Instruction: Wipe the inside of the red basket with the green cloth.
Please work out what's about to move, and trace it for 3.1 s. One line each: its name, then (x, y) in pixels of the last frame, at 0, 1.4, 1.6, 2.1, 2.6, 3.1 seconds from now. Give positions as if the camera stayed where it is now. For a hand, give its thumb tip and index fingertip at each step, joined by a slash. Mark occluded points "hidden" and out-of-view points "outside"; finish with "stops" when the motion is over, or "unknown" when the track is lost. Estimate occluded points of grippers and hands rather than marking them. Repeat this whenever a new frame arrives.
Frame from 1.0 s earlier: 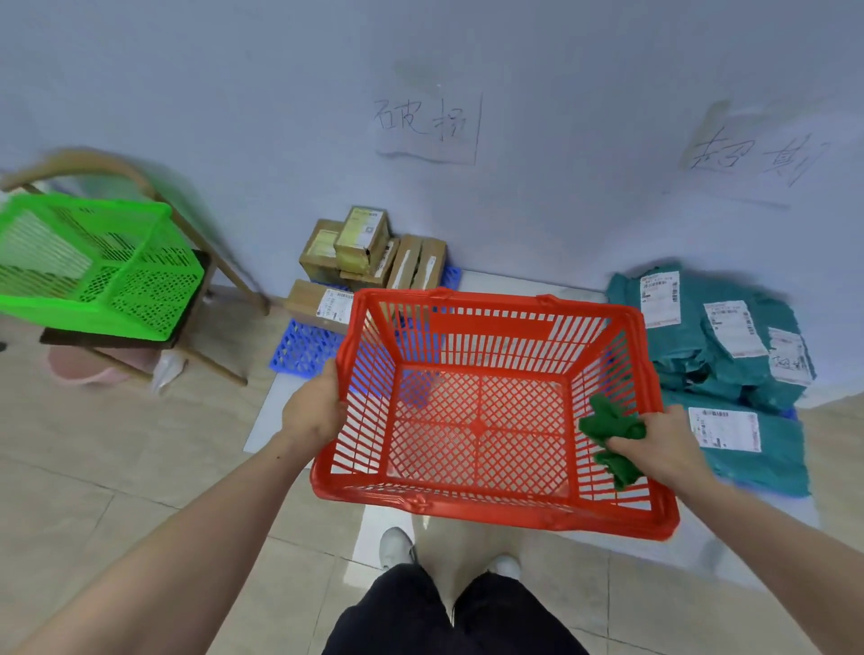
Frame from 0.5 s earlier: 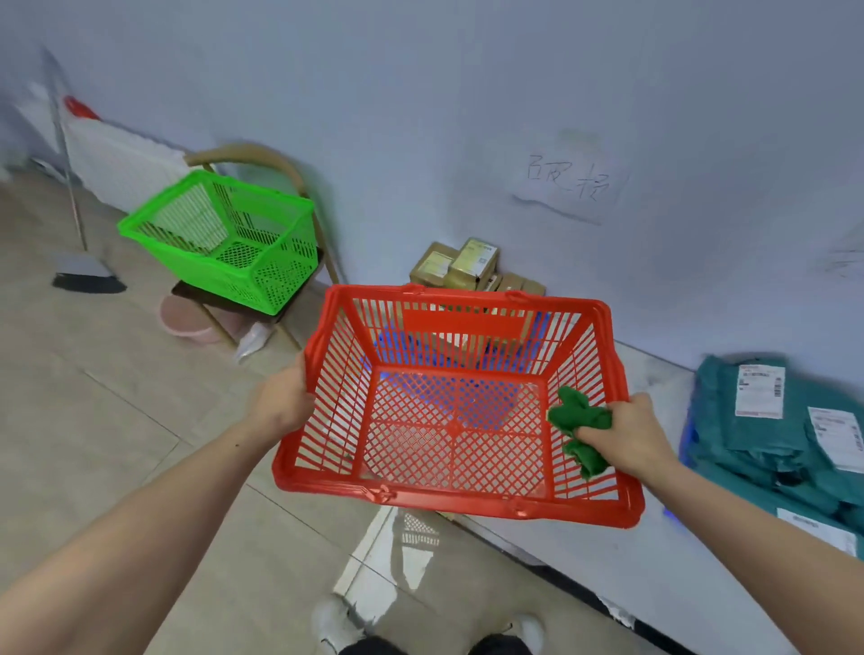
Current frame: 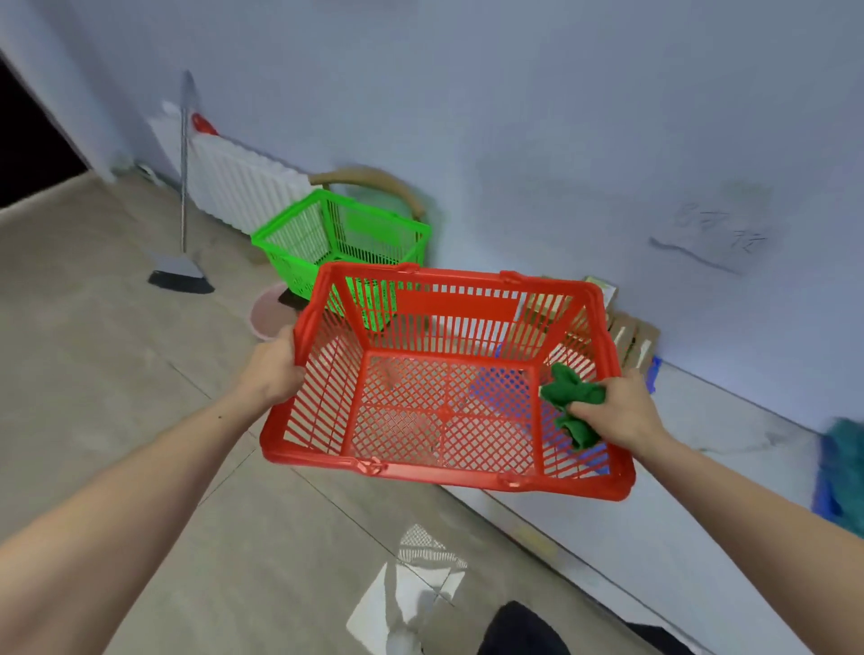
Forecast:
red plastic basket: (450, 385) (296, 175) (309, 178) (328, 182) (335, 219) (338, 231)
green cloth: (572, 402) (366, 185) (374, 190) (385, 196) (386, 241) (384, 249)
left hand: (301, 368)/(297, 334) (216, 150)/(214, 140) (238, 150)/(239, 145) (270, 153)/(271, 150) (279, 195)/(280, 194) (285, 211)/(286, 210)
right hand: (567, 409)/(587, 416) (360, 185)/(374, 192) (368, 190)/(380, 197) (378, 196)/(390, 203) (378, 239)/(391, 248) (377, 248)/(387, 255)

